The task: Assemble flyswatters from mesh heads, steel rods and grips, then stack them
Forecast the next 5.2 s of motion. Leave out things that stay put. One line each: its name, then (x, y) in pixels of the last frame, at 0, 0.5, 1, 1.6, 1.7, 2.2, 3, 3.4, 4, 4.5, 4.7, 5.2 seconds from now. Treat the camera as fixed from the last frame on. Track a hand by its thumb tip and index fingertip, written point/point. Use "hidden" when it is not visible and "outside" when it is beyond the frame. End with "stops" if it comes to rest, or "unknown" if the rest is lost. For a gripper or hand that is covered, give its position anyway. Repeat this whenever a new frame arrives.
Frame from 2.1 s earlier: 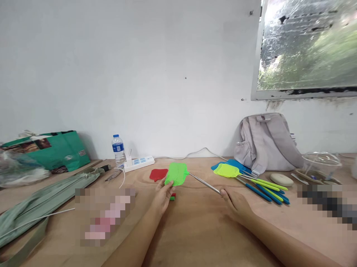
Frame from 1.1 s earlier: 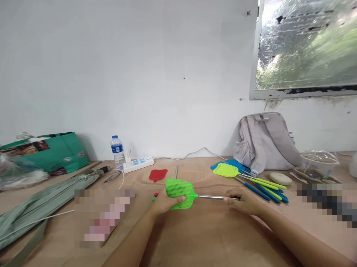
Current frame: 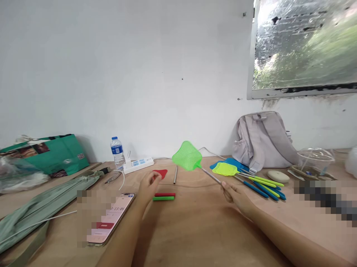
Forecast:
green mesh flyswatter head: (187, 156) (222, 148) (271, 169) (273, 189) (272, 188) (274, 191) (258, 188) (242, 175) (249, 192) (246, 192) (236, 175) (194, 161)
telescopic steel rod: (213, 177) (227, 176) (231, 182) (224, 193) (224, 193) (225, 193) (223, 199) (217, 191) (223, 204) (221, 207) (220, 189) (208, 187)
green handle grip: (163, 199) (166, 198) (171, 199) (203, 200) (203, 200) (199, 200) (206, 206) (204, 202) (214, 211) (213, 204) (212, 201) (224, 219)
left hand: (161, 176)/(163, 179) (164, 198)/(166, 200) (168, 203)/(168, 203) (204, 204)/(206, 204) (203, 203)/(205, 202) (201, 201)/(203, 198) (209, 209)/(214, 207) (207, 203)/(211, 196) (212, 214)/(220, 206) (211, 216)/(220, 207) (211, 203)/(213, 201) (199, 189)/(200, 188)
right hand: (222, 183)/(224, 194) (227, 178)/(223, 179) (223, 183)/(224, 184) (228, 179)/(226, 191) (227, 179)/(225, 192) (228, 180)/(227, 191) (213, 191)/(208, 197) (225, 178)/(227, 182) (238, 183)/(236, 194) (233, 185)/(234, 197) (217, 185)/(218, 191) (205, 194)/(205, 196)

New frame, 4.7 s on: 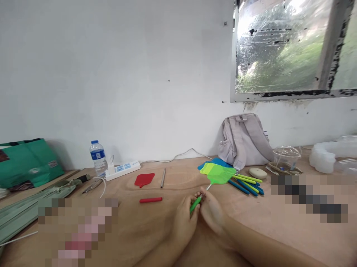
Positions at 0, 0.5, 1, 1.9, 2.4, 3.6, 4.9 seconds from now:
green mesh flyswatter head: (221, 175) (180, 163) (159, 179) (92, 188) (88, 185) (101, 190) (145, 192)
telescopic steel rod: (206, 190) (194, 190) (181, 199) (161, 192) (158, 191) (177, 182) (190, 187)
green handle grip: (195, 205) (207, 222) (202, 221) (204, 204) (204, 197) (231, 178) (218, 186)
left hand: (197, 206)/(200, 203) (185, 193)/(187, 191) (177, 186)/(178, 191) (116, 183)/(111, 190) (140, 182)/(145, 189) (107, 183)/(116, 178) (143, 193)/(151, 183)
right hand: (203, 187)/(205, 192) (192, 197)/(192, 199) (183, 205)/(185, 210) (201, 196)/(197, 197) (200, 195)/(199, 196) (224, 178)/(225, 177) (215, 190)/(215, 184)

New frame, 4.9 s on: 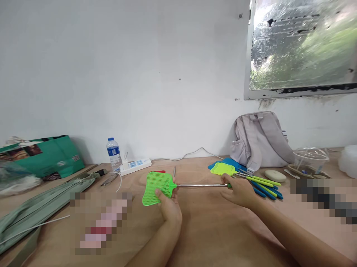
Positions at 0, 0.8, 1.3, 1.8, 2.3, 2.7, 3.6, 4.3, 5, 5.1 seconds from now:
green mesh flyswatter head: (158, 188) (155, 187) (176, 188) (172, 181) (221, 154) (229, 164) stops
telescopic steel rod: (202, 185) (201, 187) (208, 194) (202, 193) (238, 166) (240, 171) (246, 172) stops
green handle grip: (231, 186) (231, 187) (218, 196) (217, 200) (252, 175) (270, 182) (267, 181) stops
telescopic steel rod: (174, 174) (174, 174) (174, 174) (174, 174) (174, 174) (174, 174) (182, 171) (204, 172) (208, 169) (208, 170)
red handle grip: (162, 196) (162, 196) (162, 196) (162, 196) (162, 196) (167, 194) (164, 166) (176, 162) (188, 171) (188, 171)
right hand: (228, 190)/(227, 184) (230, 194)/(227, 185) (217, 206)/(216, 197) (217, 207)/(209, 199) (240, 174)/(239, 169) (242, 176)/(239, 175) (179, 181)/(179, 182) (206, 182)/(209, 186) (209, 181)/(210, 180) (209, 181)/(210, 180)

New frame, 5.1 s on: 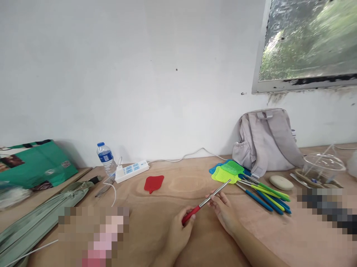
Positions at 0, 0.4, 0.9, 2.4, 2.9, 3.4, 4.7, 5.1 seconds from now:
red mesh flyswatter head: (154, 183) (154, 183) (154, 183) (154, 183) (162, 183) (168, 188) (161, 198) (168, 197)
telescopic steel rod: (213, 195) (212, 196) (208, 202) (209, 193) (202, 193) (191, 209) (186, 210) (197, 212)
red handle grip: (191, 215) (189, 217) (188, 217) (199, 206) (201, 213) (208, 232) (206, 234) (219, 233)
left hand: (194, 215)/(197, 211) (194, 216)/(196, 211) (192, 218)/(194, 216) (185, 206)/(187, 196) (167, 190)/(165, 190) (169, 197)/(172, 196) (173, 195)/(169, 194) (184, 200)/(179, 198)
right hand: (212, 196)/(212, 193) (211, 198)/(211, 195) (208, 201)/(209, 198) (198, 197)/(196, 202) (195, 198)/(198, 203) (198, 220)/(196, 212) (198, 222)/(193, 217) (205, 217)/(204, 217)

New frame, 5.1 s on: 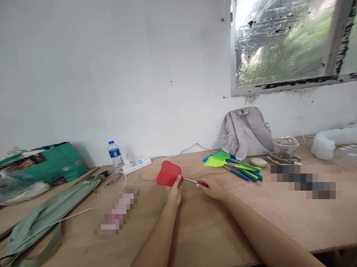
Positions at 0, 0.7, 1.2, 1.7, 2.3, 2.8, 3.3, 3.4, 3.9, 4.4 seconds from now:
red mesh flyswatter head: (168, 174) (165, 170) (154, 178) (140, 181) (127, 185) (117, 186) (107, 182) (103, 183) (101, 190) (112, 181)
telescopic steel rod: (190, 180) (184, 182) (178, 186) (177, 184) (189, 185) (194, 186) (187, 182) (184, 182) (179, 179) (184, 170)
red handle grip: (204, 184) (196, 188) (192, 190) (201, 186) (235, 185) (254, 186) (252, 183) (249, 182) (243, 171) (251, 161)
left hand: (181, 176)/(177, 175) (175, 173)/(183, 179) (163, 177)/(166, 183) (150, 178)/(155, 184) (138, 182)/(143, 187) (127, 184)/(133, 188) (116, 181)/(121, 185) (111, 182)/(117, 186) (108, 189)/(116, 188) (116, 180)/(126, 172)
right hand: (197, 185)/(197, 188) (190, 187)/(188, 189) (187, 190)/(186, 195) (198, 186)/(201, 194) (231, 185)/(241, 191) (251, 186)/(252, 192) (249, 182)/(251, 190) (247, 182)/(249, 189) (240, 171)/(242, 173) (253, 155)/(257, 159)

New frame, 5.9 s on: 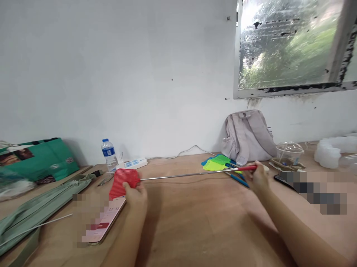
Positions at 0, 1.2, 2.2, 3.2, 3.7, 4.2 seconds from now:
red mesh flyswatter head: (124, 182) (158, 183) (204, 152) (210, 169) (213, 164) (217, 161)
telescopic steel rod: (189, 174) (182, 183) (219, 161) (227, 172) (227, 170) (231, 169)
red handle grip: hidden (201, 184) (232, 170) (240, 174) (236, 175) hidden
left hand: (119, 180)/(125, 173) (161, 183)/(166, 176) (175, 184)/(175, 179) (161, 185)/(163, 183) (163, 186)/(165, 183) (167, 187)/(169, 185)

